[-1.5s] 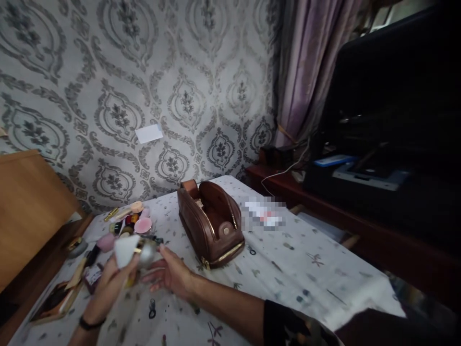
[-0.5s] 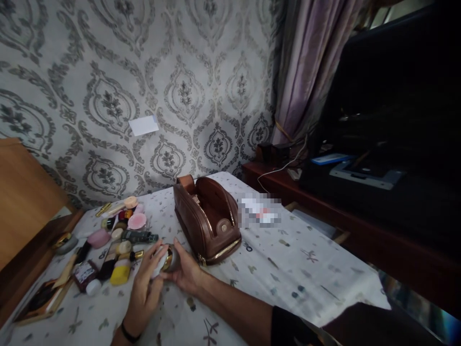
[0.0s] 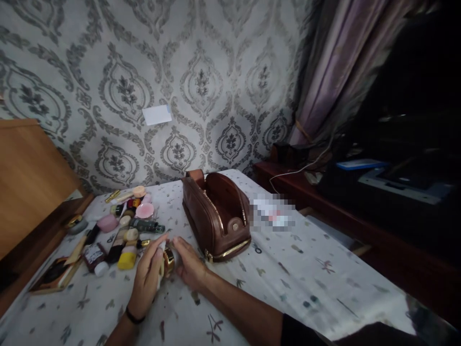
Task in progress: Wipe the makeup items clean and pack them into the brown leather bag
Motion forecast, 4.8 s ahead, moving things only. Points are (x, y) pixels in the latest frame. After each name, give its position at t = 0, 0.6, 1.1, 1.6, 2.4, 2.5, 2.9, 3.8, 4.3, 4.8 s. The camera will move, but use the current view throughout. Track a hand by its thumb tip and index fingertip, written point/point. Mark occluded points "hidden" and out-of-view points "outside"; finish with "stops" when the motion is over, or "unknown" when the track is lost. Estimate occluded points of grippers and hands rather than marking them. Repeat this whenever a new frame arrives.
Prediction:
white wipe: (161, 268) (167, 265) (163, 268) (169, 263) (159, 260) (158, 259) (162, 270) (156, 266) (157, 270) (153, 266)
frosted jar with gold lid: (170, 259) (175, 243) (176, 240) (173, 242) (167, 245) (169, 243) (165, 244) (164, 252) (162, 249) (164, 255)
left hand: (160, 248)/(167, 235) (160, 251)/(161, 237) (160, 252)/(161, 244) (165, 255)/(169, 254) unknown
right hand: (173, 236)/(168, 243) (183, 230)/(173, 229) (183, 226)/(174, 229) unknown

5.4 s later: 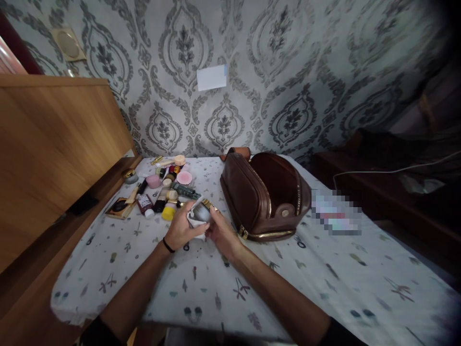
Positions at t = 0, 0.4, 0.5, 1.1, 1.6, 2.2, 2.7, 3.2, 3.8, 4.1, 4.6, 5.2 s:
frosted jar with gold lid: (202, 210) (204, 213) (201, 213) (204, 215) (199, 215) (200, 215) (198, 219) (202, 215) stops
left hand: (208, 224)/(203, 206) (194, 205)/(196, 210) (190, 201)/(193, 211) (205, 226)/(207, 202) (189, 202)/(197, 208) (208, 222)/(203, 206) (189, 202)/(198, 206) (205, 218)/(202, 206) (209, 225)/(204, 206) (198, 209)/(200, 206) (209, 225)/(204, 204) (197, 210)/(199, 203)
right hand: (209, 206)/(200, 207) (207, 210)/(203, 210) (205, 213)/(203, 211) (207, 210)/(204, 210) (202, 216)/(200, 212) (209, 207)/(201, 215) (202, 214)/(203, 213) (210, 204)/(204, 220) (210, 206)/(207, 218) (206, 208)/(204, 219) (209, 205)/(207, 219) (206, 208)/(205, 217)

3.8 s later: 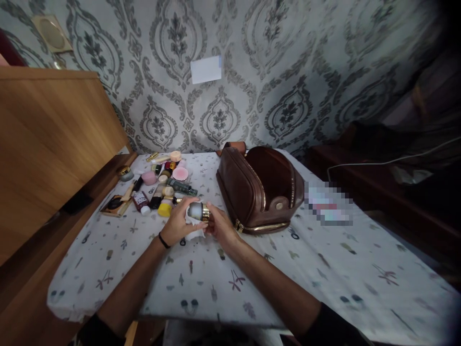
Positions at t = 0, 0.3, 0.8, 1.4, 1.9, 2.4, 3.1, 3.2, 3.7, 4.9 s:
white wipe: (194, 229) (192, 222) (194, 228) (190, 222) (187, 217) (176, 218) (181, 225) (183, 224) (188, 224) (186, 230)
frosted jar with gold lid: (199, 211) (196, 211) (198, 210) (197, 211) (193, 212) (188, 216) (196, 208) (197, 208) (198, 211) (210, 204)
left hand: (205, 220)/(200, 201) (193, 204)/(196, 202) (205, 219)/(200, 200) (193, 205)/(195, 198) (185, 201)/(192, 199) (182, 196)/(184, 203) (184, 194)/(194, 201) (185, 196)/(195, 199) (188, 198)/(196, 198) (198, 203)/(202, 206)
right hand: (206, 201)/(204, 213) (202, 203)/(200, 214) (205, 200)/(203, 214) (201, 203)/(201, 212) (199, 205)/(198, 220) (189, 224)/(194, 212) (193, 218)/(204, 196) (193, 218)/(202, 201) (194, 220)/(203, 205) (198, 218)/(214, 194)

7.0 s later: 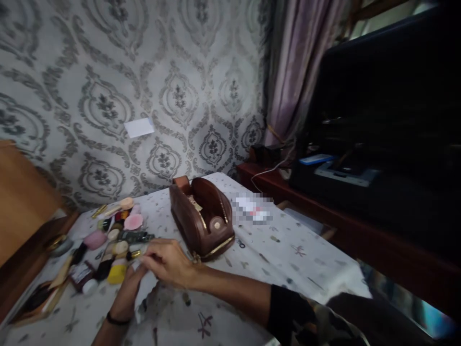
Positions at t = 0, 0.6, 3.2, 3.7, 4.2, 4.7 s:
white wipe: (145, 288) (133, 270) (166, 272) (153, 282) (149, 283) (145, 285)
frosted jar with gold lid: (59, 246) (59, 246) (162, 253) (158, 262) (144, 282) (151, 264)
left hand: (154, 257)/(154, 256) (131, 249)/(132, 253) (163, 266)/(168, 243) (152, 261)/(154, 253) unknown
right hand: (140, 255)/(148, 263) (153, 257)/(165, 269) unknown

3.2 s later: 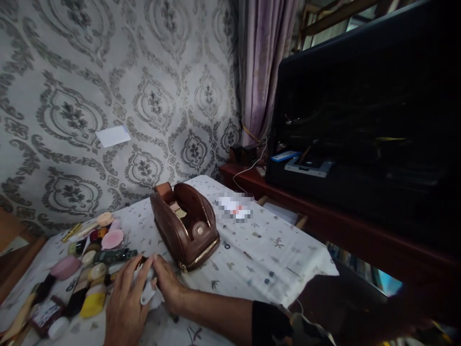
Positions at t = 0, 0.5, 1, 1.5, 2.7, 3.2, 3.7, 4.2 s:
white wipe: (149, 290) (135, 304) (131, 307) (126, 309) hidden (117, 314) (126, 317) (120, 322)
frosted jar with gold lid: (146, 268) (143, 278) (127, 305) (135, 283) (134, 290) (142, 294) (141, 284) (145, 288)
left hand: (145, 284)/(150, 257) (133, 280)/(135, 270) unknown

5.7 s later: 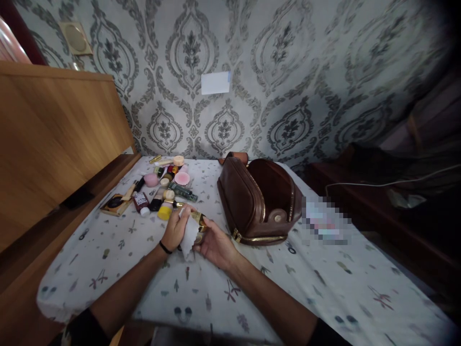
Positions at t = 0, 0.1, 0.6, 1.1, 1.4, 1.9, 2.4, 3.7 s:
left hand: (190, 207)/(196, 215) (190, 206)/(195, 216) (201, 219)/(203, 214) (192, 207)/(200, 215) (202, 218)/(202, 212) (196, 211)/(200, 212) (200, 215)/(202, 208) (194, 208)/(192, 211)

